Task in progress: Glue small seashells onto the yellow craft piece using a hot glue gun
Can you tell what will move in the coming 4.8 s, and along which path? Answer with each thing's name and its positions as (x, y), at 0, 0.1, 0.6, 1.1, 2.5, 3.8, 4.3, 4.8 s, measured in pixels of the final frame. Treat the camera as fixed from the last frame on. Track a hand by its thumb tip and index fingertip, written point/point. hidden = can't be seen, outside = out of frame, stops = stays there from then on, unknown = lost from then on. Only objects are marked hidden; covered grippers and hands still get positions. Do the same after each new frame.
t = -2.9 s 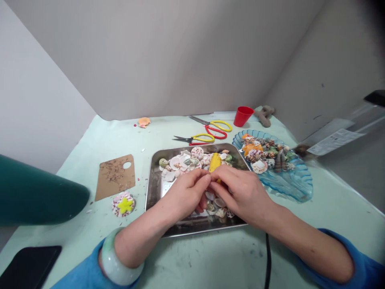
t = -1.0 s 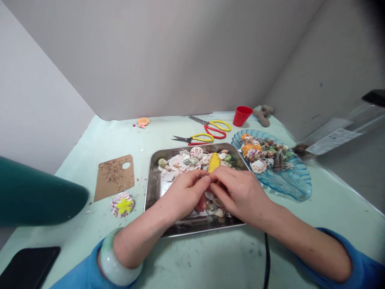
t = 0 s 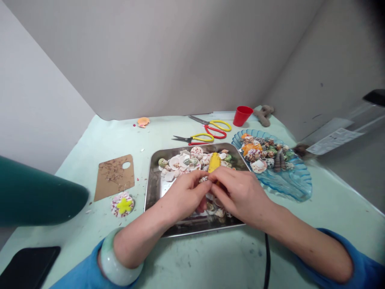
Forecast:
left hand: (216, 181)/(218, 182) (215, 181)/(218, 182) (214, 182)/(217, 182) (214, 182)/(218, 182) (215, 184)/(214, 191) stops

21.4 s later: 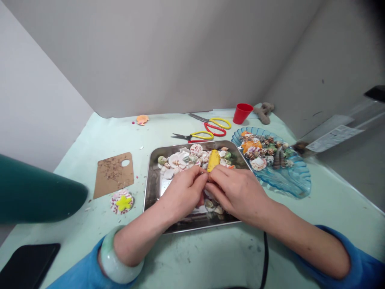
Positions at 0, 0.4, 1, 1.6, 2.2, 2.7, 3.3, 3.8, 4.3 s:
left hand: (207, 176)/(209, 186) (208, 178)/(211, 184) (207, 178)/(211, 183) (203, 181)/(208, 184) (207, 178)/(211, 183) (209, 180)/(212, 183) (208, 179)/(212, 183) (210, 180)/(213, 182) (208, 179)/(212, 179)

